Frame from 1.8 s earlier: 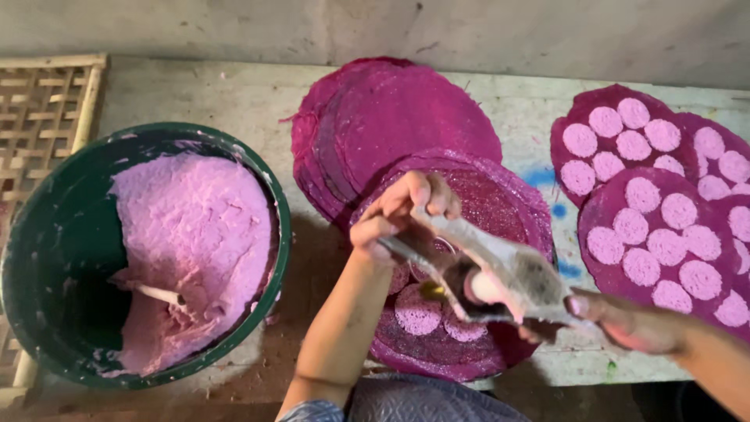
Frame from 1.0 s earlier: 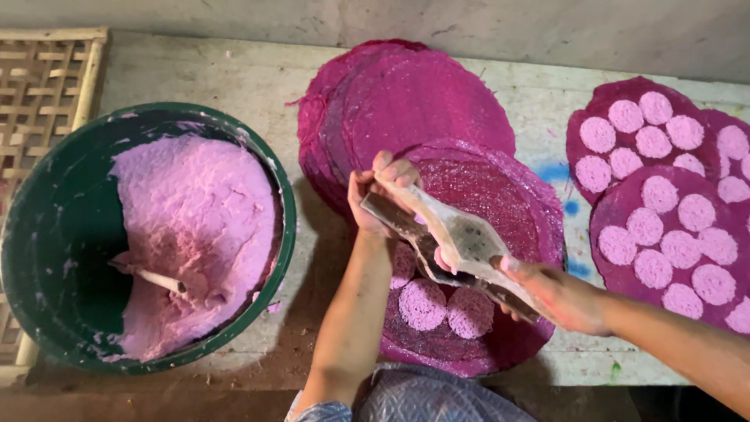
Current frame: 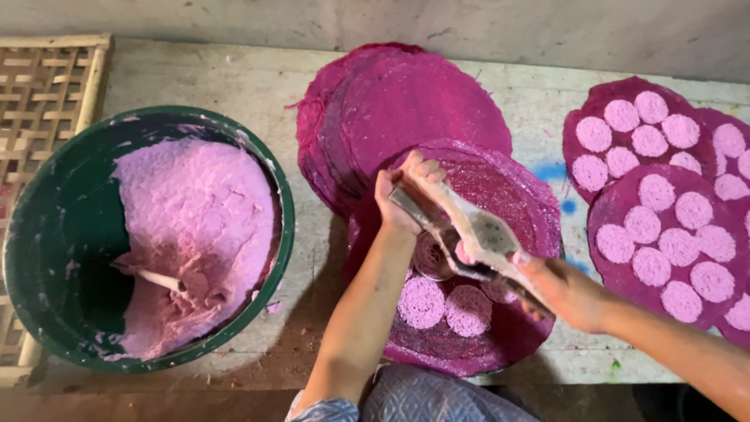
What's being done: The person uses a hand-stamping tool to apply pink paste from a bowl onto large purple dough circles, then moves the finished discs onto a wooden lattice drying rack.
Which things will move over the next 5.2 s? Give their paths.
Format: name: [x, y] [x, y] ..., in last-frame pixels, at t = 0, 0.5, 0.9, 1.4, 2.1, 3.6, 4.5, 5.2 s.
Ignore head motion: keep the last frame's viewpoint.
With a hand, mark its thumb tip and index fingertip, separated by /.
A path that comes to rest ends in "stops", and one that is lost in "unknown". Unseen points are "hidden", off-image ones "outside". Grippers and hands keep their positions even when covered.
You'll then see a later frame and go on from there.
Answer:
wooden hand press with brass nozzle: [477, 240] [467, 229] [556, 278] [614, 332] [627, 342] [628, 339] [587, 331] [578, 354]
thin white ring mold: [434, 258] [434, 258] [440, 262] [441, 260] [442, 263] [492, 227] [421, 257] [425, 264]
stack of round purple mats topped with pink discs: [457, 258] [457, 258] [457, 258] [457, 258] [457, 258] [457, 258] [440, 274] [439, 271]
left hand: [396, 166]/[413, 164] [390, 145]/[413, 148] [432, 261]/[444, 234] [435, 301]/[441, 281] [459, 282]/[444, 242] [492, 256]/[482, 187] [364, 279]/[335, 251] [423, 296]/[406, 231]
right hand: [518, 252]/[521, 299] [505, 254]/[500, 277] [610, 332]/[537, 299] [657, 395]/[587, 318] [668, 411]/[608, 341] [654, 413]/[605, 348] [615, 397]/[558, 332] outside/[542, 354]

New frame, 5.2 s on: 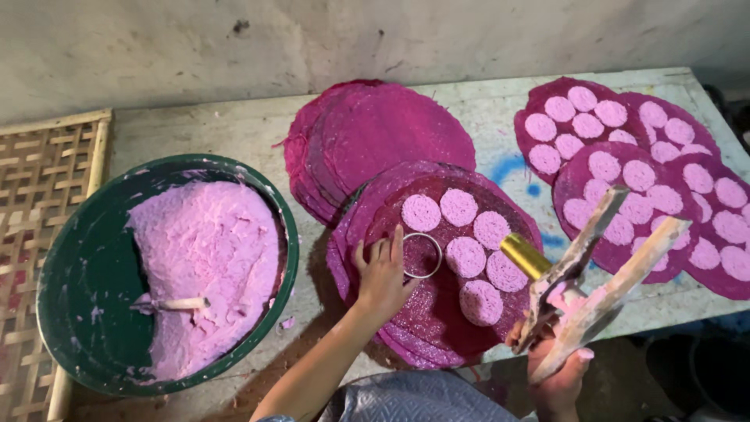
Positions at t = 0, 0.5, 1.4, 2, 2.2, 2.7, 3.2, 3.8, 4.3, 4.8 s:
wooden hand press with brass nozzle: [565, 302] [463, 270] [434, 221] [436, 231] [429, 220] [441, 216] [499, 227] [545, 280] [546, 283] [530, 284]
thin white ring mold: [418, 256] [416, 252] [416, 252] [416, 252] [416, 252] [416, 252] [416, 252] [417, 252] [418, 253] [423, 302]
left hand: [421, 282]/[395, 224] [365, 183]/[427, 176] [346, 173]/[362, 179] [353, 185]/[368, 189] [345, 170]/[361, 177] [359, 164]/[392, 167] [415, 267]/[418, 241] [406, 281]/[414, 258] [432, 279]/[408, 218] [462, 335]/[444, 261]
right hand: [597, 359]/[535, 313] [513, 284]/[488, 315] [461, 227]/[471, 244] [466, 230]/[487, 265] [459, 225]/[470, 249] [470, 224]/[479, 248] [532, 253]/[508, 270] [570, 312]/[524, 318] [571, 320]/[523, 322] [556, 312]/[509, 336]

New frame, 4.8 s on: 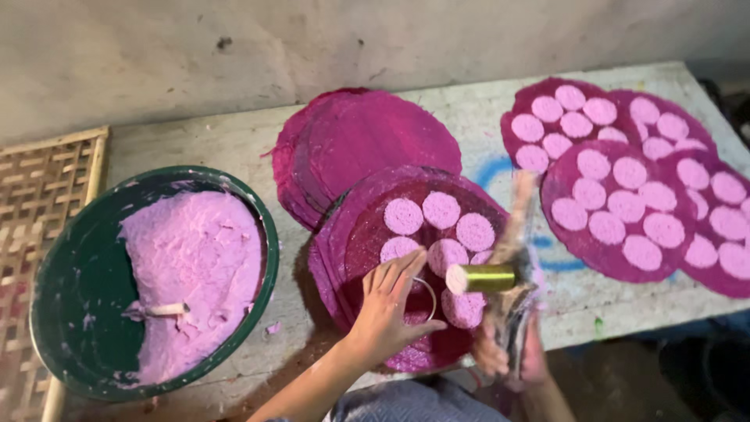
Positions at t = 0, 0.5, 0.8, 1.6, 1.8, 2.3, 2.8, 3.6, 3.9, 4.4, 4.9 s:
wooden hand press with brass nozzle: [513, 281] [390, 272] [168, 250] [127, 214] [23, 271] [48, 393] [19, 334] [30, 334] [25, 335] [44, 325] outside
thin white ring mold: [411, 301] [421, 295] [426, 292] stops
left hand: [441, 330]/[421, 257] [343, 336]/[306, 243] [31, 193]/[82, 199] [55, 258]/[79, 242] [56, 301]/[76, 277] [51, 390]/[86, 376] [10, 366]/[61, 343] [14, 388]/[41, 363] [9, 390]/[40, 353] [27, 365]/[61, 334] outside
right hand: [540, 309]/[492, 333] [421, 291]/[391, 324] [232, 250]/[263, 274] [140, 229]/[192, 233] [19, 297]/[63, 259] [15, 420]/[55, 377] [141, 257]/[115, 243] outside outside [67, 324]/outside [53, 264]/[9, 236]

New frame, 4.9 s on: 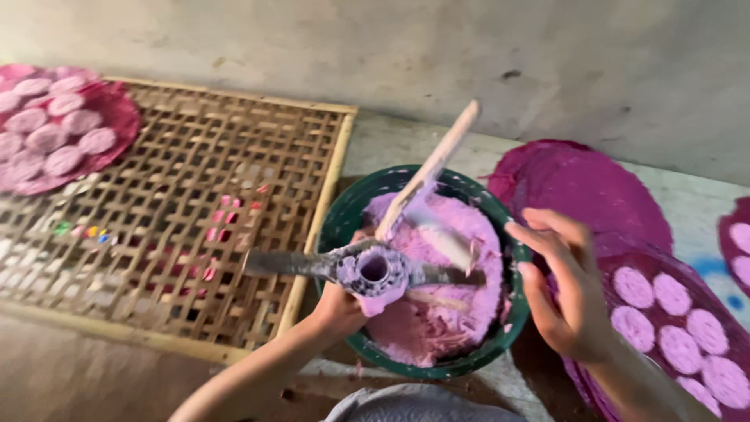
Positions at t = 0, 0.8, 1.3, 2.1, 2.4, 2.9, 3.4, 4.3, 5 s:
wooden hand press with brass nozzle: [377, 264] [380, 294] [385, 291] [342, 241] [350, 268] [351, 265] [388, 289] [390, 279] [388, 274]
paste-covered spatula with pale handle: [431, 300] [484, 322] [492, 346] [454, 296] [452, 304] [457, 337] [462, 295] [448, 283] [435, 290]
left hand: [401, 285]/[391, 257] [372, 272]/[353, 240] [383, 262]/[362, 229] [361, 243]/[346, 222] [369, 265]/[355, 247] [361, 258]/[345, 238] [403, 309]/[405, 297] [406, 298]/[402, 280] [395, 280]/[388, 279]
right hand: [520, 278]/[509, 246] [512, 333]/[495, 320] [514, 351]/[493, 337] [510, 311]/[472, 287] [474, 313]/[448, 308] [496, 353]/[463, 332] [440, 321]/[434, 309] [454, 298]/[444, 288] [464, 303]/[450, 290]

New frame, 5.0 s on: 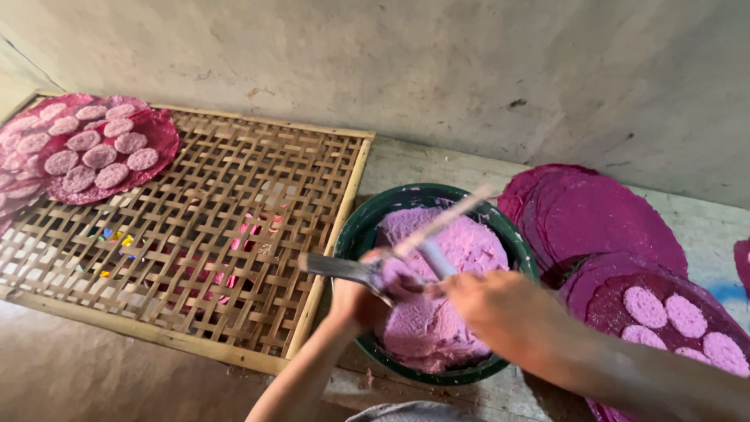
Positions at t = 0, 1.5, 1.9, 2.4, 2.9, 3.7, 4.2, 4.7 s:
wooden hand press with brass nozzle: [398, 273] [599, 381] outside outside outside outside [749, 383] outside
paste-covered spatula with pale handle: [443, 290] [430, 303] stops
left hand: [405, 279]/[398, 278] [556, 418]/[567, 396] outside outside [685, 305]/[699, 310] [647, 286]/[663, 293] [633, 297]/[655, 302] [641, 283]/[665, 290]
right hand: [470, 299]/[457, 287] outside/[705, 310] outside outside outside outside outside outside

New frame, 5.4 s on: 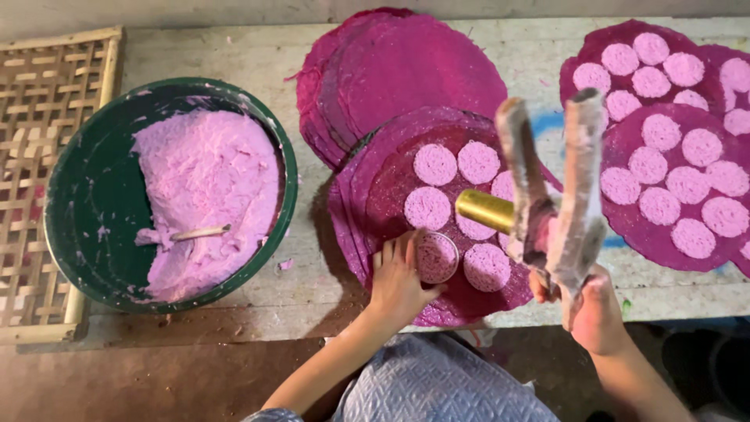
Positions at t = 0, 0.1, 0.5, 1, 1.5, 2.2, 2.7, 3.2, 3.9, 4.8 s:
wooden hand press with brass nozzle: [551, 234] [561, 238] [579, 247] [503, 232] [388, 219] [375, 211] [427, 164] [281, 292] [34, 324] [55, 292]
thin white ring mold: [432, 257] [433, 257] [384, 232] [387, 237] [387, 237] [387, 237] [387, 237] hidden hidden hidden
left hand: [446, 291]/[420, 227] [446, 288]/[421, 228] [393, 259]/[365, 202] [399, 228]/[360, 180] [261, 183]/[300, 191] [269, 175]/[296, 187] [330, 166]/[368, 154] [298, 338]/[326, 313] [64, 334]/[90, 312] [39, 341]/[81, 295]
right hand: [604, 286]/[541, 270] [613, 289]/[548, 263] [633, 295]/[560, 259] [553, 263]/[505, 276] [429, 214]/[461, 251] [410, 213]/[428, 227] [473, 171]/[496, 208] [289, 342]/[317, 277] [184, 361]/[183, 333] outside

